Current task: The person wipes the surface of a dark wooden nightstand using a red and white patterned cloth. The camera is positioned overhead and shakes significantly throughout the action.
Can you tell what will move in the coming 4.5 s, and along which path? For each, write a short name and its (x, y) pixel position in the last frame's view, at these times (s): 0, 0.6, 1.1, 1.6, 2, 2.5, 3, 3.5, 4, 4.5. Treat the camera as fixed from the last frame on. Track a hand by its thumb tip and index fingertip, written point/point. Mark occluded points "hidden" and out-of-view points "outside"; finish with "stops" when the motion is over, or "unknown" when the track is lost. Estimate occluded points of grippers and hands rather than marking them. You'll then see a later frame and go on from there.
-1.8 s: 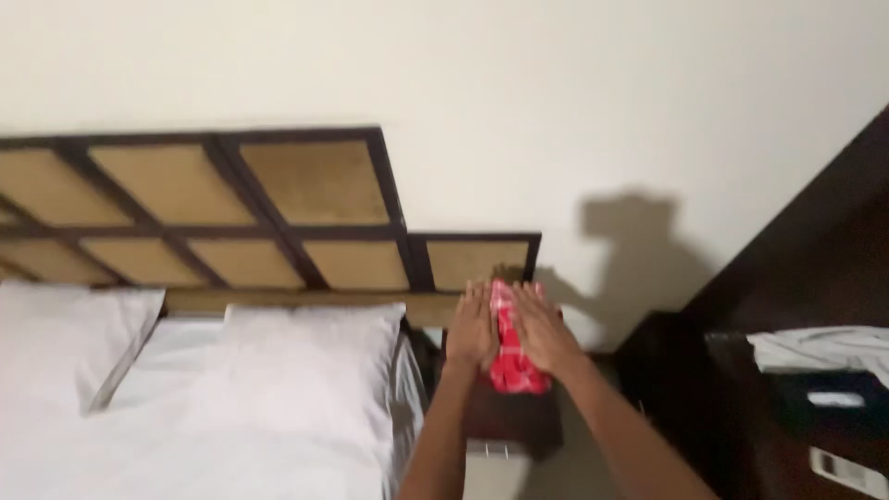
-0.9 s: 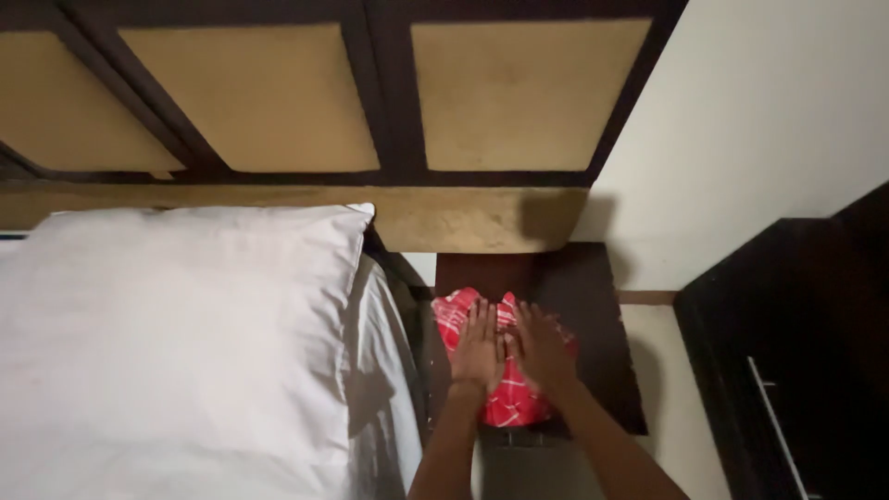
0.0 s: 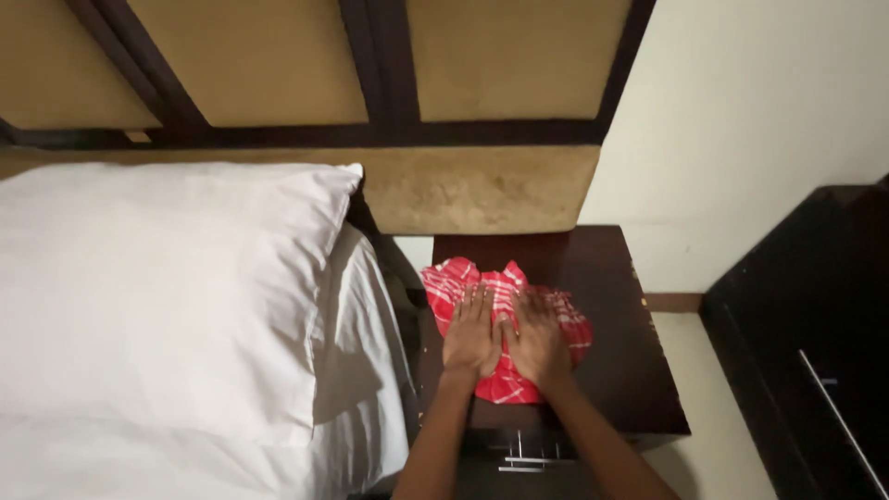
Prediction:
red and white patterned cloth: (506, 328) (502, 285) (504, 271) (506, 290) (508, 342) (497, 368) (515, 357) (530, 322) (577, 283) (600, 294)
left hand: (502, 318)/(488, 289) (500, 278)/(486, 251) (498, 255)/(486, 234) (504, 283)/(490, 256) (506, 334)/(485, 301) (487, 358)/(464, 322) (510, 346)/(490, 312) (526, 311)/(509, 282) (573, 273)/(554, 247) (598, 286)/(583, 257)
right hand: (504, 319)/(517, 293) (500, 278)/(513, 256) (502, 253)/(511, 235) (505, 280)/(517, 276) (506, 333)/(519, 301) (490, 352)/(499, 318) (514, 344)/(527, 313) (530, 310)/(544, 284) (574, 273)/(586, 247) (600, 282)/(616, 257)

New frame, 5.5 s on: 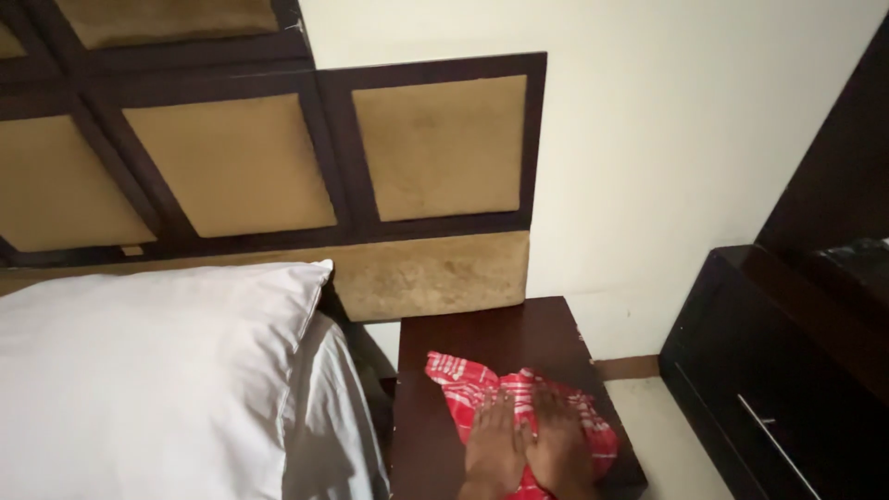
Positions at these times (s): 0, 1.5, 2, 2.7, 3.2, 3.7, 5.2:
red and white patterned cloth: (528, 425) (462, 348) (465, 346) (456, 404) (482, 430) (546, 425) (562, 338)
left hand: (525, 420)/(508, 392) (455, 336)/(438, 316) (456, 336)/(438, 316) (444, 393)/(423, 366) (477, 417)/(454, 388) (542, 417)/(521, 384) (564, 327)/(548, 305)
right hand: (525, 419)/(538, 386) (458, 335)/(469, 312) (458, 333)/(469, 308) (449, 389)/(461, 361) (479, 414)/(489, 382) (544, 411)/(555, 379) (564, 328)/(576, 310)

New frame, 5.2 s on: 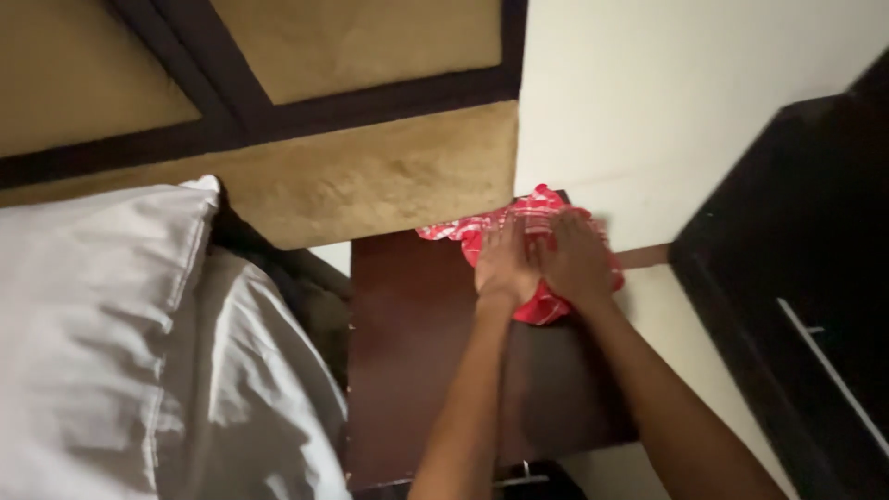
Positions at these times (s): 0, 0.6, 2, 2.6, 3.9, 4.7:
red and white patterned cloth: (536, 254) (571, 322) (417, 422) (414, 340) (424, 315) (449, 428)
left hand: (537, 240)/(517, 213) (572, 315)/(550, 278) (401, 410)/(370, 367) (406, 331)/(378, 297) (416, 308)/(393, 275) (437, 414)/(413, 370)
right hand: (539, 241)/(554, 217) (577, 314)/(600, 276) (407, 399)/(428, 348) (409, 327)/(422, 287) (415, 304)/(428, 272) (443, 407)/(450, 363)

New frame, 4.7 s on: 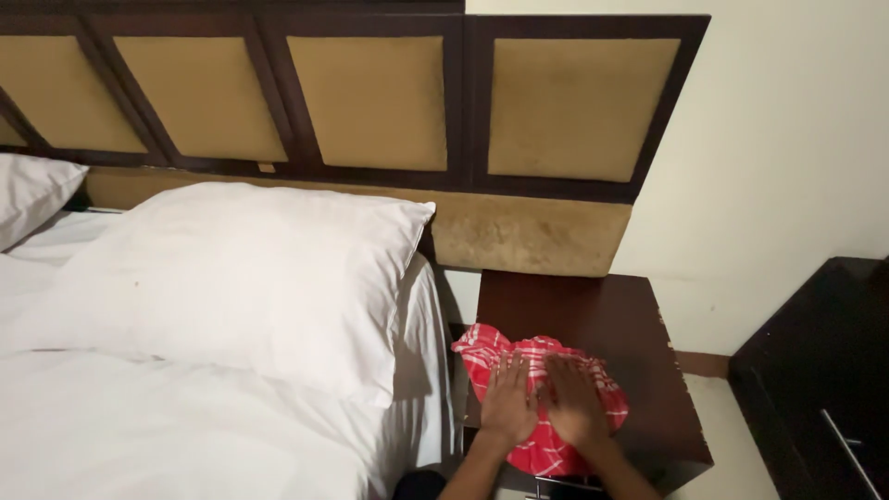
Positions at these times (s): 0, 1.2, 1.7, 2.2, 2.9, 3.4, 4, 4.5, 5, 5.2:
red and white patterned cloth: (542, 399) (605, 377) (627, 348) (626, 332) (624, 383) (556, 400) (517, 397) (519, 375) (519, 329) (520, 320)
left hand: (538, 385)/(524, 357) (588, 358)/(572, 336) (619, 326)/(607, 302) (624, 312)/(617, 291) (614, 361)/(607, 338) (548, 374)/(539, 350) (498, 368)/(487, 342) (501, 349)/(489, 327) (502, 311)/(493, 290) (505, 299)/(495, 281)
right hand: (541, 384)/(549, 359) (590, 359)/(604, 324) (622, 329)/(634, 298) (626, 308)/(639, 286) (616, 360)/(634, 333) (547, 372)/(564, 344) (501, 366)/(513, 336) (504, 348)/(516, 324) (505, 307)/(516, 283) (507, 298)/(517, 276)

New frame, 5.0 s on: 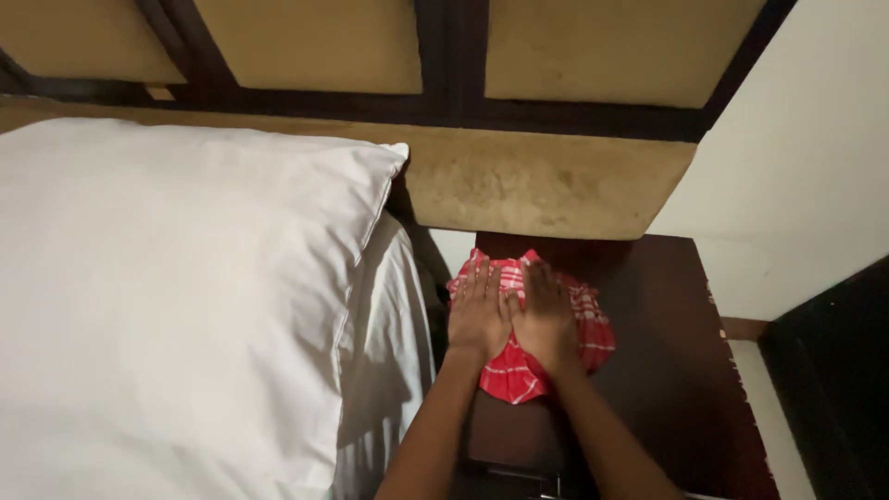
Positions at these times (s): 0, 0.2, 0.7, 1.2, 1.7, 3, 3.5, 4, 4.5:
red and white patterned cloth: (528, 322) (530, 309) (534, 315) (547, 382) (648, 446) (684, 326) (696, 348) (638, 422) (531, 431)
left hand: (505, 296)/(494, 265) (511, 280)/(497, 253) (515, 291)/(500, 261) (529, 355)/(516, 319) (632, 413)/(603, 364) (678, 299)/(661, 265) (688, 324)/(669, 285) (627, 395)/(606, 351) (517, 408)/(498, 366)
right hand: (510, 293)/(527, 261) (514, 279)/(529, 250) (518, 288)/(538, 254) (538, 359)/(548, 338) (629, 407)/(658, 365) (679, 294)/(710, 264) (693, 322)/(728, 291) (630, 391)/(667, 359) (518, 391)/(549, 353)

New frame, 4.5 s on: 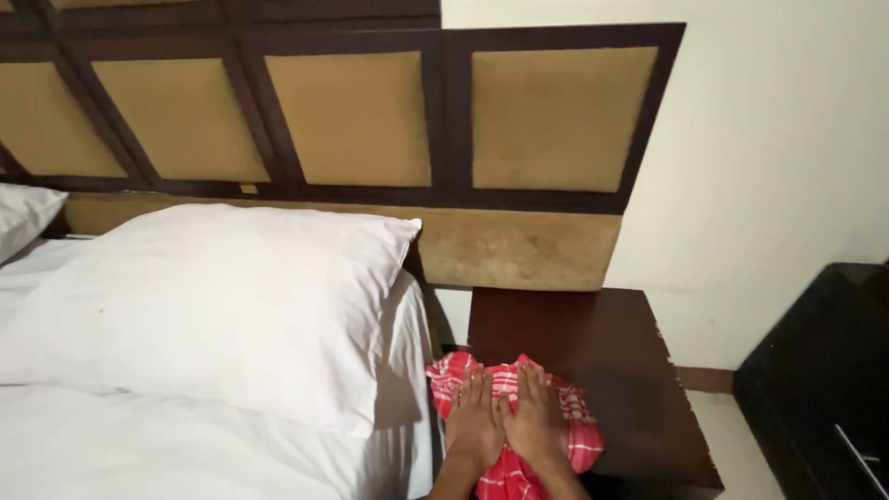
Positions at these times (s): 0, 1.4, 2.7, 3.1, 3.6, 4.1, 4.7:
red and white patterned cloth: (514, 424) (518, 334) (550, 399) (562, 418) (638, 428) (653, 408) (628, 340)
left hand: (500, 399)/(485, 373) (496, 310)/(480, 290) (537, 375)/(520, 349) (550, 401)/(531, 367) (635, 424)/(614, 388) (648, 378)/(633, 345) (627, 318)/(608, 300)
right hand: (503, 395)/(525, 364) (500, 309)/(514, 287) (541, 375)/(561, 343) (553, 401)/(570, 368) (633, 421)/(650, 380) (648, 380)/(668, 350) (628, 317)/(648, 292)

